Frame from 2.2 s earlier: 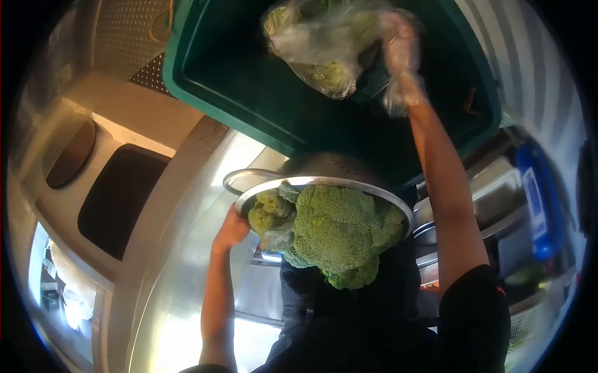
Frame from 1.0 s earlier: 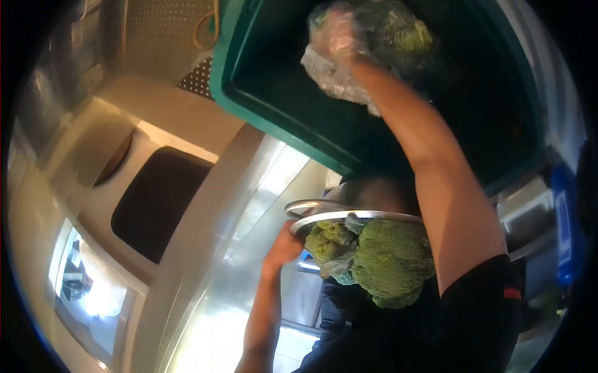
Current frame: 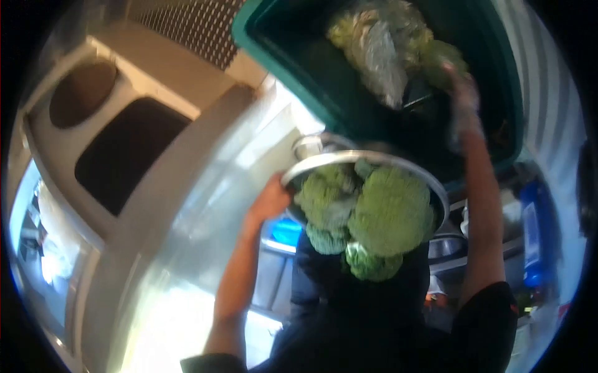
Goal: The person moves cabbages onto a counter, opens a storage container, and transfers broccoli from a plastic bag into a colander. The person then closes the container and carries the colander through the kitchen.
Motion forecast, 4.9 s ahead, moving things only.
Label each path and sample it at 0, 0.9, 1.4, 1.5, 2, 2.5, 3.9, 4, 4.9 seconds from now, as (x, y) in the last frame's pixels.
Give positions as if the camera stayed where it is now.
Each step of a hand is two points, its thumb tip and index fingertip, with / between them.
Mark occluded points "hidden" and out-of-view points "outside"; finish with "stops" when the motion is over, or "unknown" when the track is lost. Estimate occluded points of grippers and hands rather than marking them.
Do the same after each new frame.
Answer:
metal colander with broccoli: (364, 203) (349, 215) (367, 207) (372, 203) (379, 198) (377, 198) (381, 200) (378, 202) (385, 199)
small clear plastic bag of broccoli: (381, 48) (381, 48) (381, 48) (381, 48) (380, 61) (386, 59) (380, 48) (382, 49) (388, 54)
broccoli head: (441, 63) (312, 271) (349, 233) (357, 238) (356, 265) (354, 264) (352, 265) (351, 265) (363, 256)
left hand: (292, 187)/(296, 171) (292, 175)/(294, 169) (290, 183)/(285, 177) (289, 184)/(282, 175) (286, 199)/(296, 185) (289, 194)/(294, 183) (295, 192)/(301, 182) (293, 195)/(299, 185) (300, 186)/(308, 174)
right hand: (446, 71)/(451, 67) (322, 282)/(310, 270) (415, 296)/(415, 288) (491, 191)/(494, 164) (371, 67)/(367, 69) (384, 48)/(381, 49) (384, 62)/(382, 58) (381, 61)/(378, 58) (409, 53)/(409, 30)

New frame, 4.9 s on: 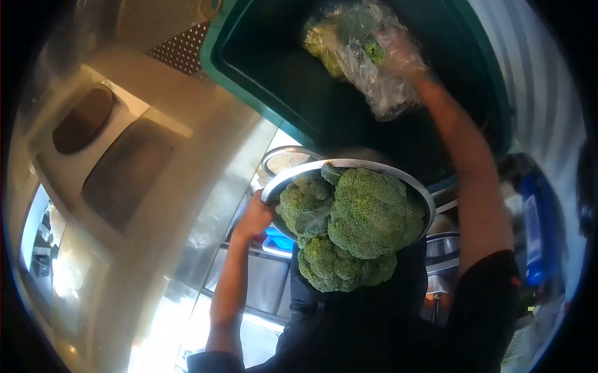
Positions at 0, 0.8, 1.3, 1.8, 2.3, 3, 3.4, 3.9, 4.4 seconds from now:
metal colander with broccoli: (348, 214) (343, 211) (336, 222) (351, 207) (346, 227) outside (384, 368) (394, 369) (394, 369)
broccoli head: (341, 266) (344, 246) (351, 242) (339, 242) (327, 242) outside (378, 367) hidden hidden
broccoli head: (381, 48) (486, 159) (254, 265) (283, 227) (269, 229) (383, 370) (398, 355) hidden hidden
left hand: (276, 200)/(284, 188) (282, 190)/(281, 175) (269, 204)/(268, 206) (274, 199)/(268, 204) (253, 190)/(272, 187) outside (411, 367)/(407, 366) (402, 359)/(402, 352) (266, 271)/(268, 267)
right hand: (383, 53)/(380, 29) (504, 171)/(525, 135) (276, 290)/(249, 286) (314, 307)/(305, 294) (405, 247)/(396, 244) (371, 367)/(375, 365) (373, 362)/(375, 360) (351, 336)/(352, 331) (510, 171)/(526, 170)

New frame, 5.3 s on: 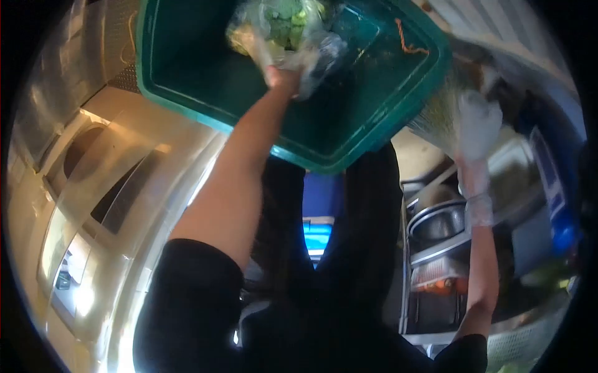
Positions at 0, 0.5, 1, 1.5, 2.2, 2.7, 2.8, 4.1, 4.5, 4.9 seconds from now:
white storage container lid: (505, 37) (505, 37) (505, 37) (505, 37) (505, 37) hidden hidden (278, 31) (281, 13) (281, 13)
small clear plastic bag of broccoli: (285, 37) (253, 18) (240, 20) (240, 22) (217, 22) hidden hidden hidden hidden hidden
large clear plastic bag of green vegetables: (453, 112) (447, 181) (445, 253) (382, 238) (288, 47) (315, 99) (315, 99) hidden hidden hidden
blue cooler with white handle: (319, 228) (319, 228) (319, 228) (319, 228) (319, 228) (319, 228) (319, 228) (319, 228) (312, 230) (306, 259)
left hand: (292, 86)/(301, 62) (154, 34)/(158, 30) (152, 55)/(157, 51) (153, 56)/(161, 48) (154, 71)/(162, 47) unknown
right hand: (464, 146)/(468, 140) (450, 252)/(470, 243) (438, 364)/(465, 343) outside/(441, 364) (343, 97)/(343, 90) unknown

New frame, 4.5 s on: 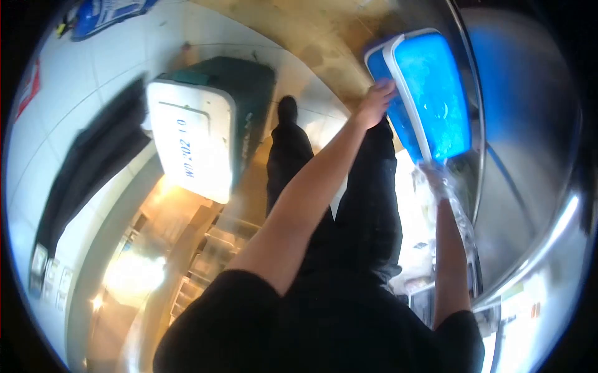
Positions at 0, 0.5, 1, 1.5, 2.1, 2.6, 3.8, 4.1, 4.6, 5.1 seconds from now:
blue cooler with white handle: (425, 96) (400, 123) (137, 292) (134, 258) (130, 200) (122, 175) stops
left hand: (392, 77)/(394, 77) (384, 64)/(378, 80) (144, 301)/(150, 309) (171, 291)/(173, 285) (143, 252)/(142, 251) (79, 246)/(70, 236) unknown
right hand: (421, 164)/(424, 157) (429, 204)/(431, 201) (182, 359)/(178, 358) (119, 276)/(92, 273) (94, 211)/(80, 176) unknown

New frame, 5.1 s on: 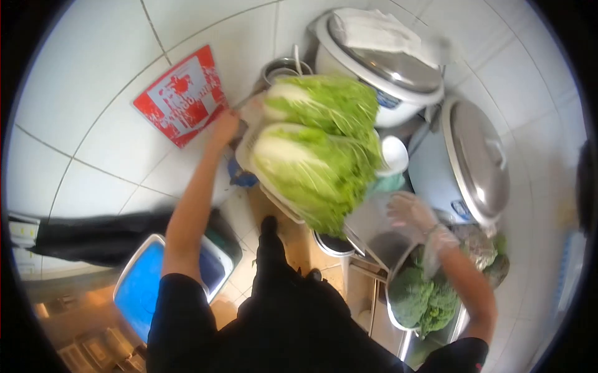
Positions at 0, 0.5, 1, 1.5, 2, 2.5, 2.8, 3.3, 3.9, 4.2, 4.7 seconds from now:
metal colander with broccoli: (420, 294) (420, 294) (420, 294) (420, 294) (420, 294) (432, 252) (436, 257) (420, 359) outside outside outside
broccoli head: (409, 297) (409, 297) (409, 297) (409, 297) (409, 297) (406, 241) (420, 249) (429, 343) outside outside outside
white basket of napa cabbages: (316, 149) (309, 167) (194, 247) (135, 269) (304, 331) hidden hidden hidden hidden hidden hidden
left hand: (242, 118)/(238, 116) (250, 150)/(250, 157) (150, 277)/(154, 272) (119, 298)/(121, 293) (85, 235)/(80, 222) (424, 205)/(418, 209) (451, 234)/(446, 235) (449, 341)/(442, 341) outside outside unknown
right hand: (402, 196)/(393, 193) (361, 178)/(355, 176) (245, 216)/(243, 217) (169, 250)/(172, 249) (349, 289)/(346, 280) (458, 282)/(458, 277) (449, 288)/(453, 285) outside outside outside outside

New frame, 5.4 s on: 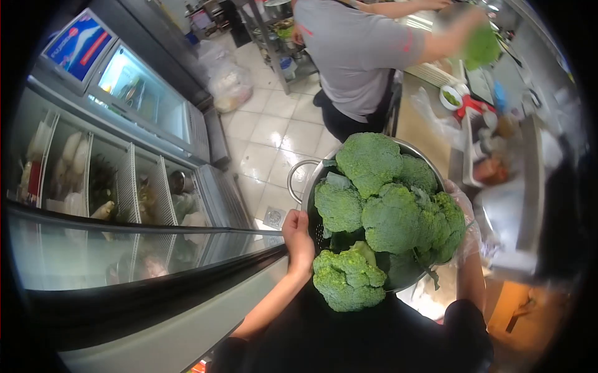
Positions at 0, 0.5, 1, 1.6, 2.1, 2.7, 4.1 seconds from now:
metal colander with broccoli: (378, 216) (353, 149) (323, 117) (304, 102) (291, 92) (272, 106) (304, 128)
broccoli head: (349, 278) (342, 202) (314, 158) (288, 131) (294, 118) (290, 120) (292, 149)
left hand: (302, 205)/(304, 220) (280, 153)/(286, 163) (257, 125)/(262, 132) (246, 97)/(249, 104) (243, 103)/(248, 106) (245, 139)/(249, 135) (275, 125)/(273, 130)
right hand: (440, 189)/(435, 182) (391, 114)/(387, 112) (352, 77)/(347, 84) (341, 73)/(336, 78) (315, 62)/(312, 66) (271, 73)/(270, 75) (328, 118)/(327, 117)

